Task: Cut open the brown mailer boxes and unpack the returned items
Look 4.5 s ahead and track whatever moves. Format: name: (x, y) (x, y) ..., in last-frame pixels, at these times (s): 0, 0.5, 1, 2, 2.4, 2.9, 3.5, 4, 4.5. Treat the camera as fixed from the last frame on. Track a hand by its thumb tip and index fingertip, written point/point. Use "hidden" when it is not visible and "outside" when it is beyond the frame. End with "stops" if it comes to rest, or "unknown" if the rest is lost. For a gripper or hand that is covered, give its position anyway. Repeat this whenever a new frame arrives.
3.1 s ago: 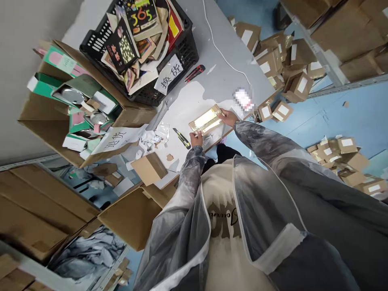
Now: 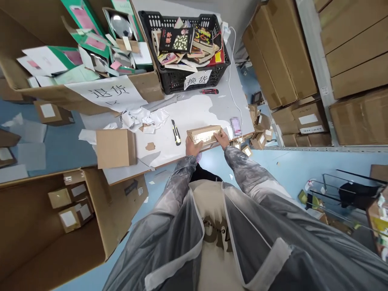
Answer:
brown taped mailer box: hidden (198, 133) (204, 131) (198, 142) (201, 141) (204, 140) (203, 140) (208, 136) (206, 135)
black and yellow utility knife: (176, 133) (176, 133) (176, 133) (176, 133) (176, 133) (176, 133) (175, 130) (206, 133) (208, 134)

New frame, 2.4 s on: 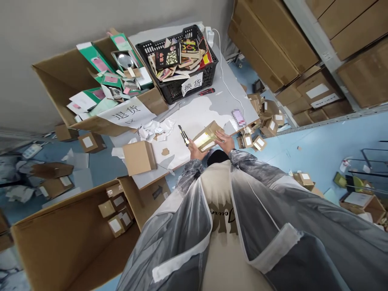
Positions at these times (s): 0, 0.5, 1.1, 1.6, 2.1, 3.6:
brown taped mailer box: (207, 137) (211, 136) (210, 137) (214, 132) (212, 131) (212, 135)
black and yellow utility knife: (184, 135) (184, 135) (184, 133) (211, 128) (213, 128) (198, 149)
left hand: (211, 149)/(192, 138) (204, 139)/(195, 133) (186, 141)/(184, 141) (211, 134)/(208, 133) (213, 133)/(211, 128) (199, 153)/(198, 151)
right hand: (213, 140)/(212, 135) (220, 130)/(220, 129) (221, 131)/(219, 132) (215, 124)/(214, 126) (218, 120)/(215, 122) (210, 137)/(206, 125)

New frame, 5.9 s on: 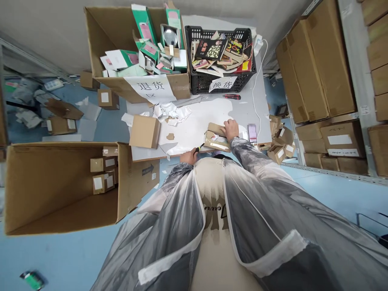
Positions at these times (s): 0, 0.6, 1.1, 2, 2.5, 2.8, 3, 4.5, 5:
brown taped mailer box: (217, 138) (217, 139) (219, 137) (211, 132) (207, 131) (207, 131) (207, 132) (211, 134) (210, 135)
black and yellow utility knife: (196, 150) (197, 142) (195, 144) (191, 142) (192, 142) (193, 144) (196, 144) (189, 132) (188, 132)
left hand: (197, 153)/(196, 149) (197, 145)/(198, 141) (194, 147)/(193, 142) (194, 144)/(190, 142) (194, 142)/(188, 142) (195, 145)/(189, 144) (198, 146)/(192, 143) (195, 131)/(192, 134) unknown
right hand: (220, 128)/(220, 128) (216, 149)/(217, 143) (213, 144)/(216, 138) (209, 136)/(211, 137) (203, 133)/(197, 129) (202, 132)/(196, 129) (201, 132)/(196, 129) (216, 124)/(217, 130) (215, 129)/(215, 129)

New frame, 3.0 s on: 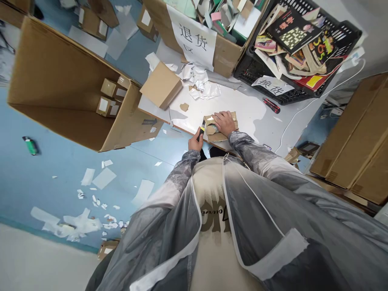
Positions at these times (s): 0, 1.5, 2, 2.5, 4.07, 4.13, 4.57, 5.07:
brown taped mailer box: (219, 126) (221, 131) (220, 132) (219, 127) (237, 137) (235, 136) (237, 131) (235, 134)
black and yellow utility knife: (201, 130) (202, 116) (201, 114) (199, 113) (223, 126) (223, 123) (228, 113) (237, 132)
left hand: (202, 134)/(199, 127) (208, 119)/(204, 119) unknown
right hand: (214, 123)/(211, 116) (233, 124)/(230, 130) (228, 129)/(228, 128) (241, 129)/(234, 129) (245, 137)/(242, 143) (243, 138)/(242, 143) (246, 131)/(250, 129) (247, 132)/(246, 131)

